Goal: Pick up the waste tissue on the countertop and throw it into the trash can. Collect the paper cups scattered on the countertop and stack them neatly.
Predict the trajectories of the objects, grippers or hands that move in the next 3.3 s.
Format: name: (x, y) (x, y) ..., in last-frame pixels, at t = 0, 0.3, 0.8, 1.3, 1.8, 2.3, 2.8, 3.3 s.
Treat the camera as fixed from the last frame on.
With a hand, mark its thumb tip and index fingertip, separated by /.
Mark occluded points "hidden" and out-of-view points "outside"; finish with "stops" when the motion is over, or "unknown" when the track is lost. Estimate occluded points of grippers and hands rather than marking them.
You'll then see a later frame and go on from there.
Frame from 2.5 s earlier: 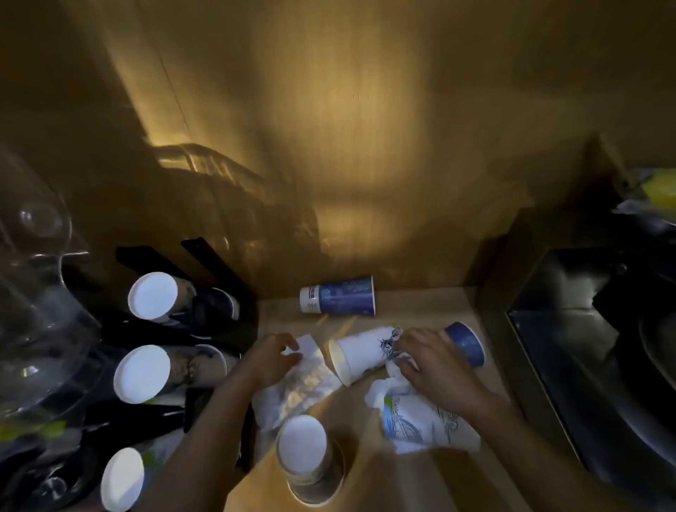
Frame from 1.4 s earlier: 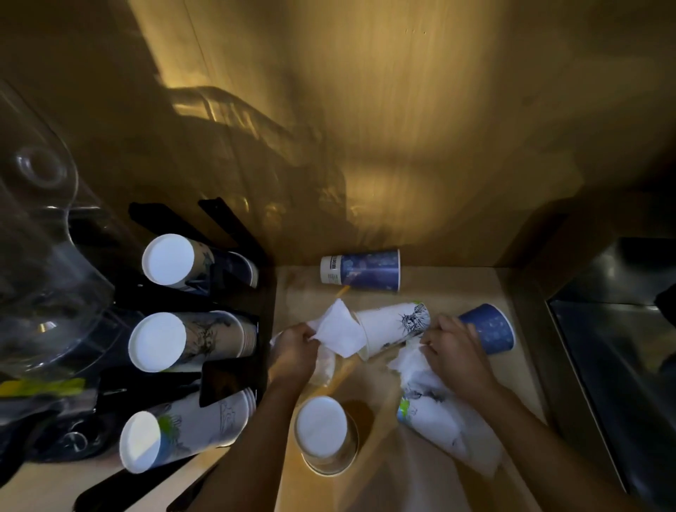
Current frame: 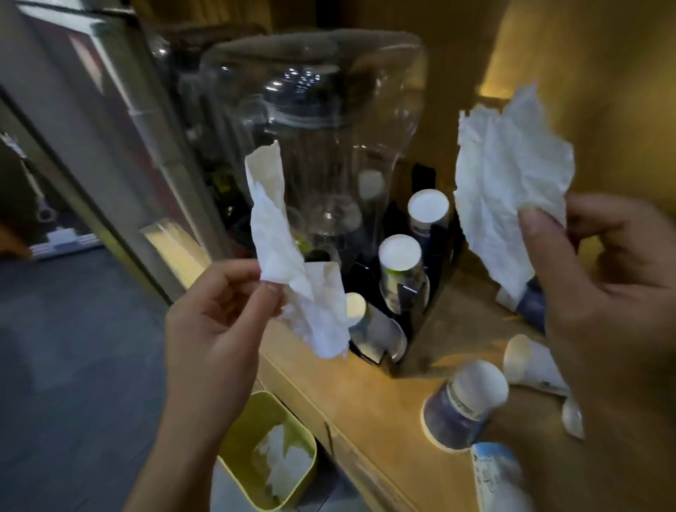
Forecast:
white waste tissue: (294, 264) (174, 317) (190, 407) (258, 451) (274, 466) (274, 466) hidden hidden
crumpled white tissue: (512, 185) (190, 247) (176, 384) (252, 428) hidden hidden hidden hidden
left hand: (275, 285)/(289, 276) (104, 331)/(109, 324) (141, 415)/(144, 415) (233, 456)/(236, 455) (248, 492)/(248, 495) (182, 389)/(181, 388) (180, 269)/(187, 261) (471, 243)/(476, 236)
right hand: (537, 208)/(535, 213) (204, 258)/(212, 267) (177, 376)/(179, 376) (258, 430)/(257, 435) (282, 466)/(289, 457) (201, 374)/(206, 365) (182, 263)/(188, 243) (483, 236)/(495, 216)

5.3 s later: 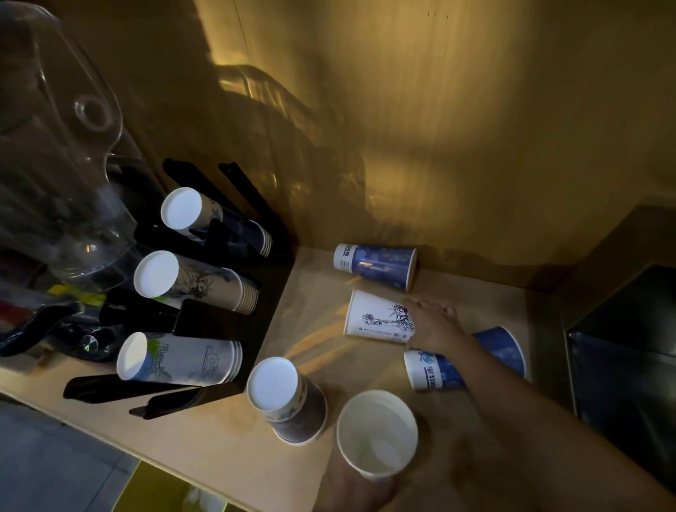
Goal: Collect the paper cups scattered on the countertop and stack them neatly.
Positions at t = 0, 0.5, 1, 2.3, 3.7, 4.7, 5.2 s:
white printed paper cup: hidden hidden (376, 382) (376, 410) (362, 375) stops
white printed paper cup: (380, 318) (390, 295) (388, 270) (374, 358) hidden hidden hidden
blue paper cup: (377, 265) (377, 265) (377, 265) (377, 265) (377, 265) (378, 266) (383, 282)
blue paper cup: (470, 361) (470, 361) (470, 361) (470, 361) (470, 361) (482, 348) (483, 346)
right hand: (405, 343)/(401, 297) (403, 320)/(414, 290) (410, 306)/(420, 282) (373, 402)/(390, 313) (391, 372)/(383, 398) (432, 373)/(416, 350) (429, 377)/(417, 336)

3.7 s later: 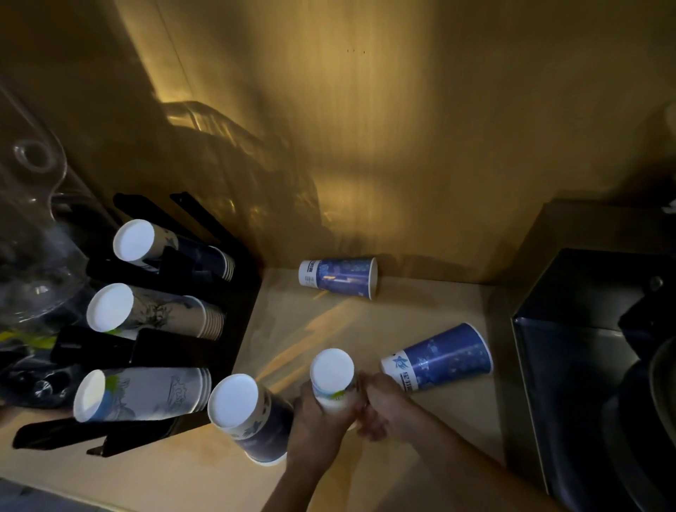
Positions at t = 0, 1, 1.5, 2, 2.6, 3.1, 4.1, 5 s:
blue paper cup: (340, 277) (341, 273) (348, 285) (350, 258) (345, 312) (344, 317) hidden hidden
blue paper cup: (440, 359) (435, 337) (434, 330) (419, 327) (411, 299) (324, 192) (329, 264) (279, 300)
left hand: (364, 394)/(337, 380) (321, 278)/(314, 264) (322, 292)/(325, 258) (330, 274)/(317, 241) (349, 317)/(352, 269) (351, 317)/(349, 275) (361, 275)/(366, 266) (301, 294)/(301, 302)
right hand: (360, 379)/(355, 405) (399, 374)/(383, 354) (398, 379)/(384, 341) (381, 362)/(376, 314) (420, 317)/(448, 280) (388, 233)/(414, 200) (358, 297)/(365, 273) (327, 288)/(334, 273)

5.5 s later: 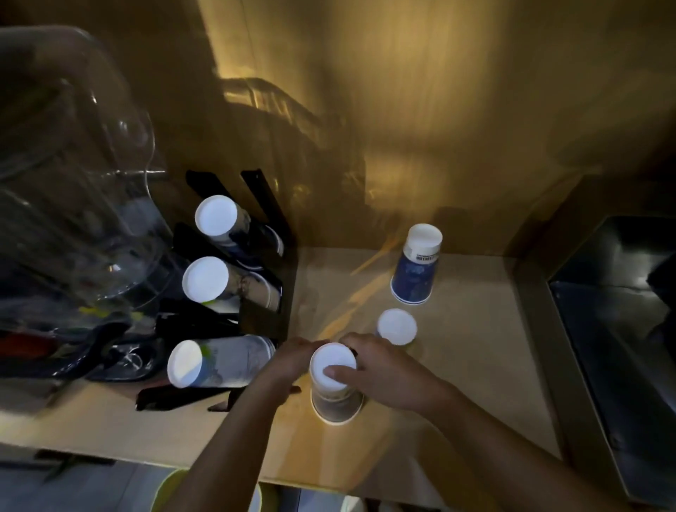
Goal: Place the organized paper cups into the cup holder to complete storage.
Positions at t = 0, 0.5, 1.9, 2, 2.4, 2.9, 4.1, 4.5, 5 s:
nested blue paper cups: (335, 382) (327, 359) (356, 299) (356, 327) (359, 368) (328, 365) (315, 377) (336, 386) (339, 375)
white paper cup with green and blue base: hidden hidden (369, 259) (371, 266) (400, 265) (384, 267) (413, 309) (407, 347) (401, 356)
left hand: (331, 352)/(326, 355) (329, 350)/(345, 352) (400, 320)/(351, 247) (401, 326)/(360, 256) (386, 345)/(359, 283) (379, 355)/(337, 275) (335, 350)/(278, 306) (360, 367)/(308, 314) (370, 330)/(302, 298)
right hand: (325, 364)/(333, 347) (341, 391)/(331, 341) (373, 284)/(371, 299) (376, 282)/(373, 297) (413, 233)/(414, 252) (419, 236)/(400, 202) (382, 341)/(408, 305) (388, 371)/(409, 338) (443, 318)/(439, 299)

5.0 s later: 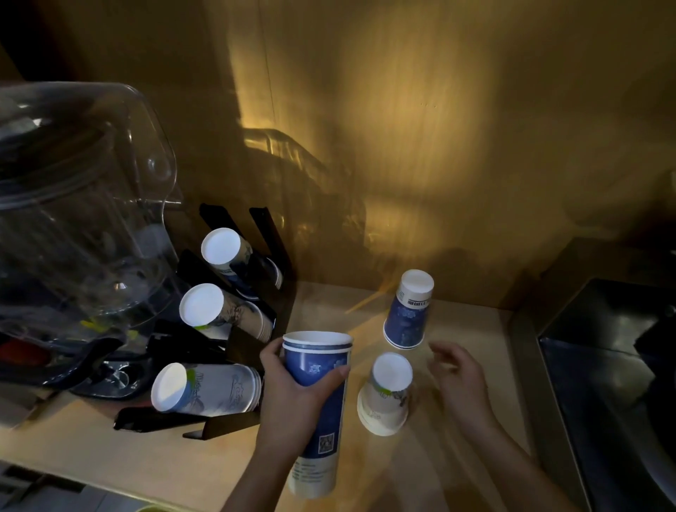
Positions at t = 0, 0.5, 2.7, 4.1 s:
nested blue paper cups: (316, 412) (340, 363) (300, 346) (227, 221)
left hand: (350, 369)/(289, 331) (381, 379)/(334, 321) (328, 388)/(295, 326) (178, 213)/(203, 206)
right hand: (428, 365)/(425, 345) (346, 341)/(340, 353) (335, 321)/(316, 318) (233, 258)/(241, 200)

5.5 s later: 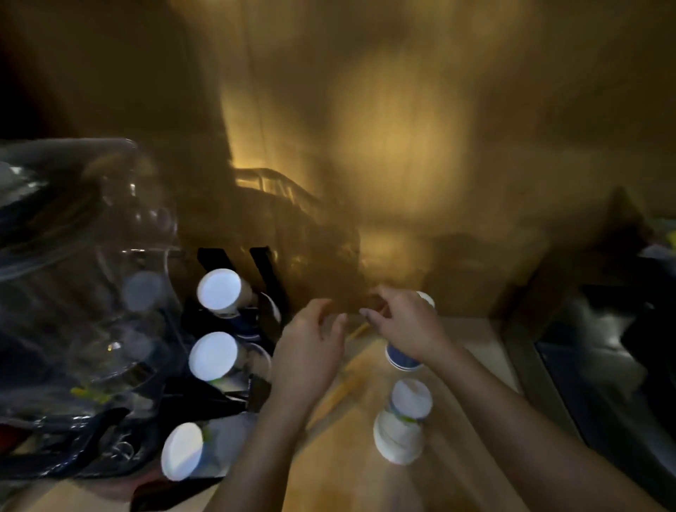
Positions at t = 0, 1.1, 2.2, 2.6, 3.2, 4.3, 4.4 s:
white paper cup with green and blue base: (404, 420) (416, 401) (147, 434) (162, 444) (188, 434) (199, 463) (205, 459)
left hand: (342, 310)/(332, 295) (376, 408)/(384, 423) (105, 424)/(162, 420) (137, 419)/(175, 411) (166, 411)/(191, 414) (191, 410)/(213, 432) (192, 411)/(219, 433)
right hand: (358, 304)/(364, 290) (395, 403)/(406, 350) (134, 452)/(153, 341) (124, 491)/(146, 367) (161, 476)/(179, 384) (183, 475)/(215, 423) (200, 456)/(218, 426)

